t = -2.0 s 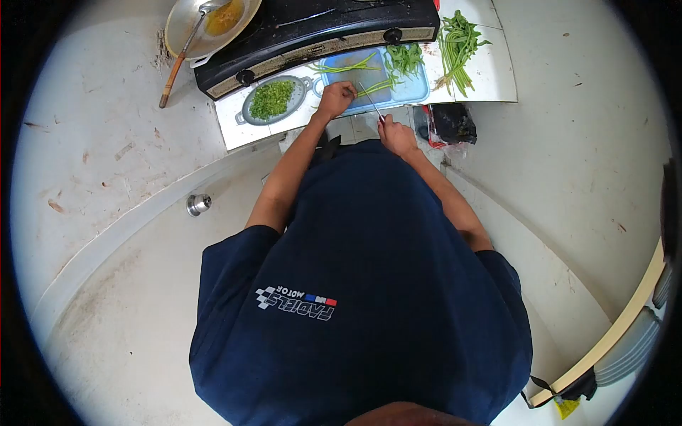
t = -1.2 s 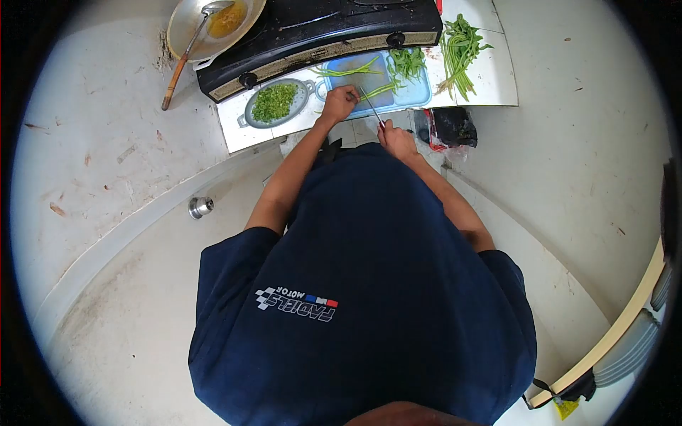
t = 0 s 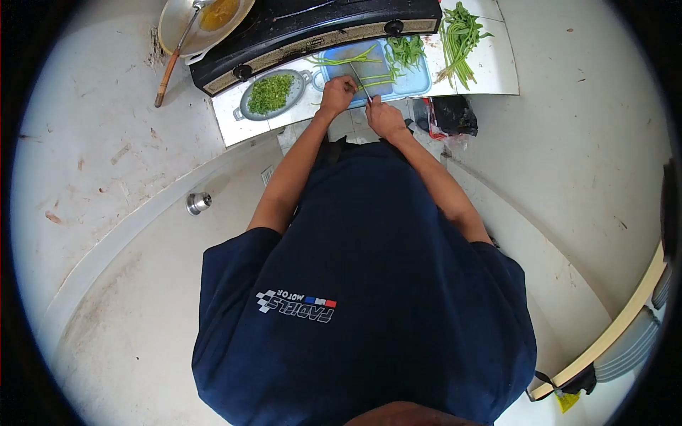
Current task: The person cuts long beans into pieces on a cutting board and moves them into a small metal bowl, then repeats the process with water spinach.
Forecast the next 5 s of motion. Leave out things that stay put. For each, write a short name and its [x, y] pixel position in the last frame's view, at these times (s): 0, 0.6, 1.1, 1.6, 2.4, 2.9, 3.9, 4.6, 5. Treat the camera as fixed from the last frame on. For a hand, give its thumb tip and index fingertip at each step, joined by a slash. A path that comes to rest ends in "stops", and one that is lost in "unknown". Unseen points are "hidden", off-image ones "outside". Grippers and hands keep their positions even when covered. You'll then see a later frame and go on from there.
red-handled kitchen knife: [363, 89] [384, 83] [395, 75] [392, 71] [379, 104] [374, 108] [367, 113] [358, 100] [378, 111]
bunch of green stems: [371, 82] [371, 100] [372, 98] [369, 92] [366, 88] [365, 91] [365, 90] [364, 87] [369, 82]
left hand: [353, 90]/[355, 88] [368, 105]/[366, 102] [356, 103]/[357, 99] [352, 96]/[353, 94] [348, 94]/[347, 91] [348, 94]/[348, 92] [347, 96]/[348, 94] [340, 94]/[339, 92] [344, 87]/[344, 87]
right hand: [367, 105]/[378, 105] [376, 102]/[375, 104] [389, 92]/[388, 93] [387, 84]/[386, 85] [383, 117]/[392, 120] [378, 123]/[388, 123] [366, 127]/[377, 128] [362, 116]/[372, 116] [380, 128]/[389, 129]

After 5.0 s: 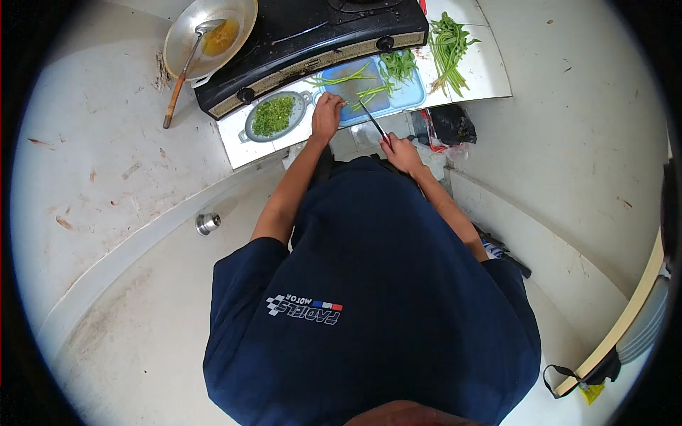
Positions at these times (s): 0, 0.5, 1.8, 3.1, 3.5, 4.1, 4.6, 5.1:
red-handled kitchen knife: [377, 126] [359, 117] [356, 122] [381, 127] [394, 127] [412, 123] [402, 129] [397, 125]
bunch of green stems: [367, 98] [361, 101] [359, 101] [363, 99] [365, 98] [376, 94] [384, 94] [384, 93]
left hand: [343, 105]/[343, 104] [339, 106]/[340, 105] [329, 107]/[332, 108] [334, 101]/[336, 99] [349, 98]/[348, 92] [367, 109]/[370, 103] [380, 101]/[380, 91] [376, 101]/[381, 90]
right hand: [381, 142]/[389, 142] [364, 132]/[374, 130] [363, 136]/[373, 133] [385, 141]/[394, 142] [396, 140]/[406, 152] [412, 137]/[416, 148] [407, 138]/[412, 155] [401, 127]/[400, 146]

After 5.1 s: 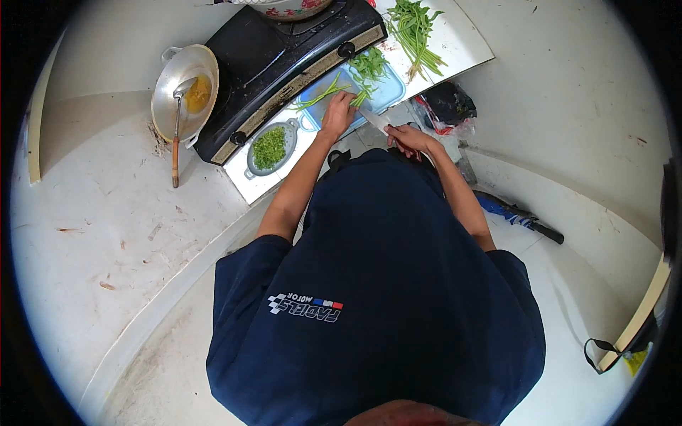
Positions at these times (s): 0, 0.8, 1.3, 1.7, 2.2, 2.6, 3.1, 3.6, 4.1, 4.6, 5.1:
red-handled kitchen knife: [382, 126] [379, 120] [408, 110] [429, 109] [434, 97] [434, 94] [435, 96] [437, 97] [436, 96] [432, 96] [404, 88]
bunch of green stems: [360, 98] [361, 97] [389, 89] [397, 87] [396, 87] [397, 88] [396, 90] [399, 88] [398, 90] [395, 92] [384, 93]
left hand: [356, 109]/[356, 97] [358, 106]/[356, 98] [389, 94]/[388, 87] [393, 96]/[389, 90] [392, 98]/[391, 92] [390, 95]/[391, 91] [390, 95]/[391, 93] [394, 98]/[395, 90] [397, 97]/[396, 88] [389, 98]/[389, 91] [339, 92]/[338, 86]
right hand: [385, 127]/[392, 145] [384, 120]/[390, 139] [412, 110]/[416, 130] [434, 111]/[442, 130] [438, 100]/[451, 115] [440, 99]/[453, 111] [440, 100]/[452, 115] [443, 101]/[454, 116] [442, 100]/[454, 115] [438, 102]/[449, 115] [409, 93]/[416, 109]

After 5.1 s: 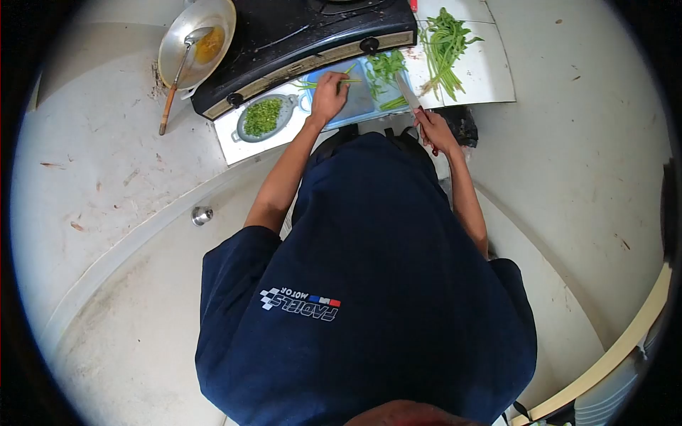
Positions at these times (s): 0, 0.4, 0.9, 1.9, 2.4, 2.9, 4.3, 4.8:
red-handled kitchen knife: [412, 102] [373, 100] [378, 96] [393, 79] [398, 69] [396, 59] [388, 61] [372, 78]
bunch of green stems: [343, 79] [335, 78] [334, 76] [357, 94] [369, 87] [374, 83] [363, 89] [352, 99]
left hand: [347, 86]/[348, 79] [325, 86]/[327, 79] [321, 81]/[323, 76] [339, 100]/[342, 99] [354, 96]/[356, 97] [359, 94]/[362, 94] [346, 100]/[356, 102] [334, 111]/[335, 108]
right hand: [415, 110]/[417, 127] [374, 108]/[378, 122] [374, 107]/[378, 120] [379, 95]/[377, 90] [387, 87]/[385, 82] [391, 76]/[387, 72] [385, 77]/[383, 76] [373, 93]/[373, 91]

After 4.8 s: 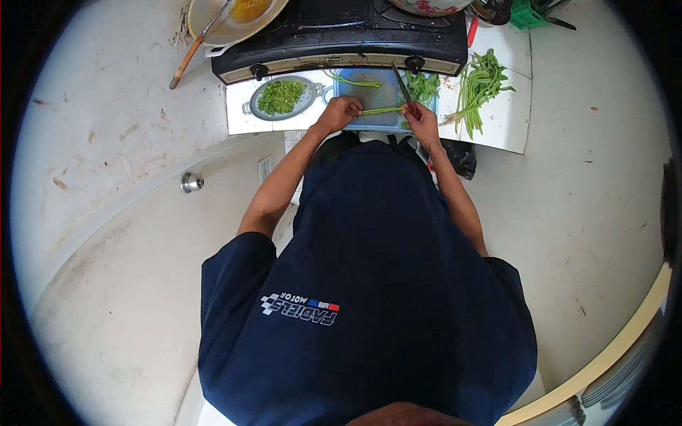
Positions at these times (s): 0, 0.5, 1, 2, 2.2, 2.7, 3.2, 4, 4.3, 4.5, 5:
red-handled kitchen knife: [406, 95] [405, 109] [375, 127] [373, 122] [373, 123] [370, 117] [391, 132] [395, 151] [396, 151] [396, 151] [391, 144]
bunch of green stems: [382, 110] [378, 109] [381, 108] [380, 108] [380, 108] [379, 109] [377, 108] [397, 107] stops
left hand: [359, 114]/[360, 112] [357, 114]/[358, 112] [357, 113]/[358, 111] [357, 113]/[358, 112] [357, 114]/[358, 112] [356, 113]/[357, 112] [364, 103]/[365, 100] [388, 103]/[393, 102] [373, 81]/[381, 77] [378, 96]/[384, 89] [379, 111]/[388, 106]
right hand: [403, 110]/[402, 107] [402, 120]/[407, 127] [374, 142]/[383, 148] [371, 136]/[380, 143] [372, 138]/[381, 145] [368, 131]/[379, 137] [383, 144]/[388, 149] [391, 160]/[392, 175] [396, 158]/[391, 172] [398, 156]/[392, 170] [394, 146]/[386, 159]

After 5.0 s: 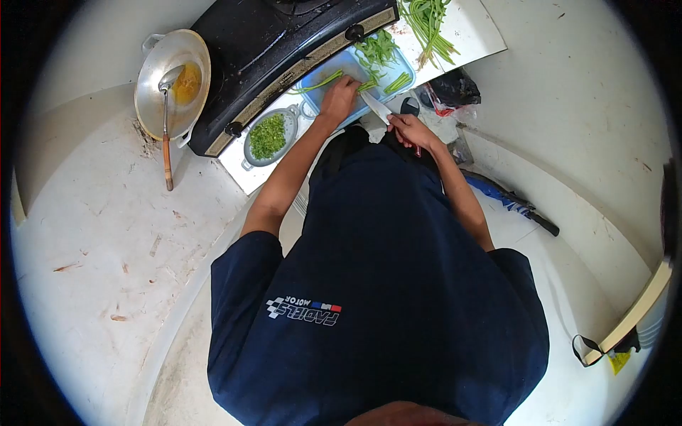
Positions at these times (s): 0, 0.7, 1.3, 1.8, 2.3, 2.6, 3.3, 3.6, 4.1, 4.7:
red-handled kitchen knife: [386, 115] [411, 101] [426, 106] [404, 95] [382, 92] [382, 72] [382, 34] [389, 32] [377, 43] [384, 69]
bunch of green stems: [365, 85] [396, 73] [399, 75] [391, 80] stops
bunch of curved green stems: [319, 84] [319, 84] [319, 84] [326, 80] [325, 80] [323, 70] [361, 76] [365, 78] [357, 93] [351, 91]
left hand: [355, 94]/[360, 85] [389, 76]/[392, 72] [392, 78]/[392, 72] [329, 78]/[330, 69] [322, 87]/[323, 78] [319, 76]/[322, 68] [366, 78]/[368, 70] [373, 78]/[375, 70] [358, 104]/[361, 101] [343, 103]/[344, 100]
right hand: [389, 115]/[391, 131] [415, 101]/[415, 118] [431, 107]/[429, 124] [411, 98]/[411, 114] [387, 97]/[392, 113] [385, 81]/[383, 91] [380, 57]/[376, 52] [387, 53]/[383, 51] [380, 60]/[374, 59] [388, 85]/[393, 88]

